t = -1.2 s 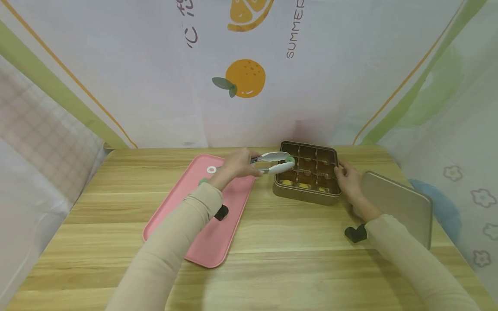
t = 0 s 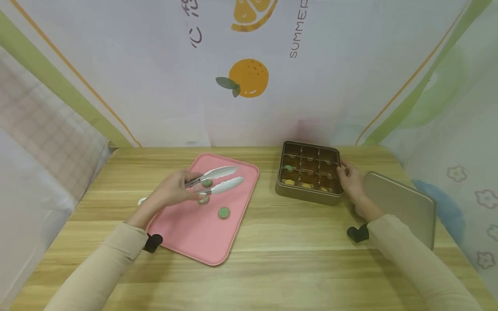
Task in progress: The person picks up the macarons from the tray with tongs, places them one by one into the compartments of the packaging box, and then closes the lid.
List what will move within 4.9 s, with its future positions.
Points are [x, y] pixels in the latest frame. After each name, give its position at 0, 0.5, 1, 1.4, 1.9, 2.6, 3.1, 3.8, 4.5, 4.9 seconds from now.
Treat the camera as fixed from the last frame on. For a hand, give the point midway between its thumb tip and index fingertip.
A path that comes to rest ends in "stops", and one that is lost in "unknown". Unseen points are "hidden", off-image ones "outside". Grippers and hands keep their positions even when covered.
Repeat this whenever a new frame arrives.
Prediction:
metal tongs with white tips: [198, 186] [166, 205] [161, 211] [162, 211] [162, 211] [162, 211] [167, 203] [207, 183] [248, 172] [263, 169]
green macaron: [204, 200] [204, 200] [204, 200] [203, 197] [204, 198] [204, 196] [211, 185] [246, 170] [287, 162] [301, 162]
left hand: [200, 186] [168, 204] [163, 211] [164, 212] [164, 212] [164, 212] [171, 201] [209, 182] [250, 172] [265, 170]

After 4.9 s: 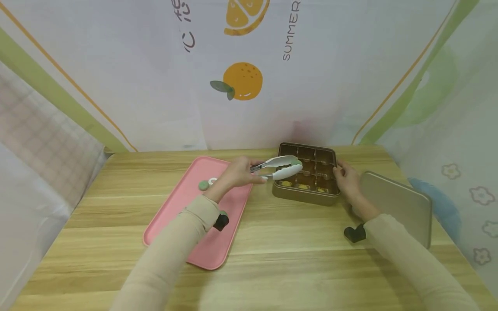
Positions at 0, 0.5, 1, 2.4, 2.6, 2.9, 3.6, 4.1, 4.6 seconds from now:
metal tongs with white tips: [259, 171] [272, 171] [276, 172] [247, 184] [228, 194] [202, 213] [177, 233] stops
green macaron: [297, 163] [305, 163] [306, 166] [304, 173] stops
left hand: [262, 172] [273, 172] [277, 173] [249, 185] [232, 194] [206, 211] [179, 233] stops

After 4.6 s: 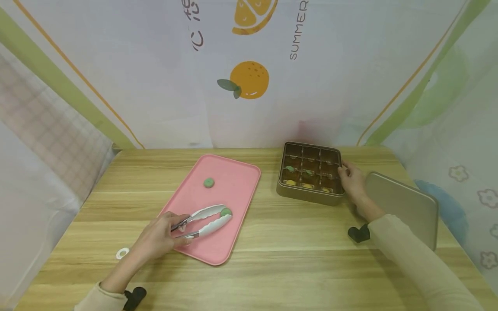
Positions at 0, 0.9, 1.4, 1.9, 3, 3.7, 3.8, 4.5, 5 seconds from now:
metal tongs with white tips: [184, 230] [201, 204] [232, 184] [264, 173] [298, 174] [300, 177] [300, 177] [283, 180] [248, 185]
green macaron: [226, 213] [242, 186] [273, 169] [303, 162] [329, 168] [330, 171] [330, 172] stops
left hand: [186, 229] [203, 202] [236, 184] [267, 173] [299, 174] [301, 176] [301, 176] [286, 179] [251, 183]

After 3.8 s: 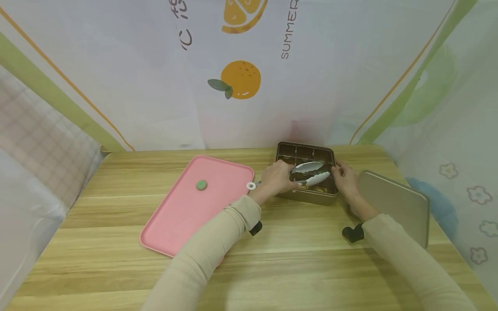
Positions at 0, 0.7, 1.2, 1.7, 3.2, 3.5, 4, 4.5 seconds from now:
metal tongs with white tips: [294, 177] [277, 181] [241, 186] [203, 197] [165, 206] stops
left hand: [295, 177] [279, 180] [245, 185] [205, 195] [165, 204] stops

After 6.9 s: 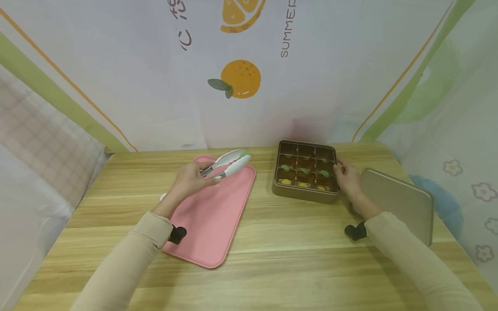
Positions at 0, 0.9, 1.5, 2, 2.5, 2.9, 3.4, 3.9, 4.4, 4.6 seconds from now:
metal tongs with white tips: [211, 174] [251, 159] [263, 156] [266, 156] [268, 156] [268, 155] [267, 156] [246, 159] [195, 172] [175, 178]
green macaron: [244, 155] [279, 146] [288, 144] [290, 146] [290, 147] [290, 147] [288, 151] [287, 156] stops
left hand: [213, 172] [252, 160] [263, 156] [266, 160] [265, 160] [265, 160] [264, 160] [247, 160] [195, 169] [175, 175]

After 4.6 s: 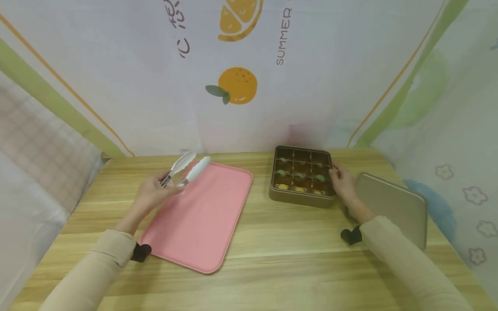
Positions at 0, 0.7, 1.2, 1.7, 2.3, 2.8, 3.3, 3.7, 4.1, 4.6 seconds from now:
metal tongs with white tips: [173, 181] [116, 211] [110, 218] stops
left hand: [173, 179] [118, 207] [111, 217] [109, 217] [119, 188] [233, 176] [314, 190] [342, 201] [351, 200] [353, 196]
right hand: [329, 165] [329, 165] [328, 165] [328, 166] [333, 164] [363, 176] [413, 199] [431, 215] [429, 220] [424, 219]

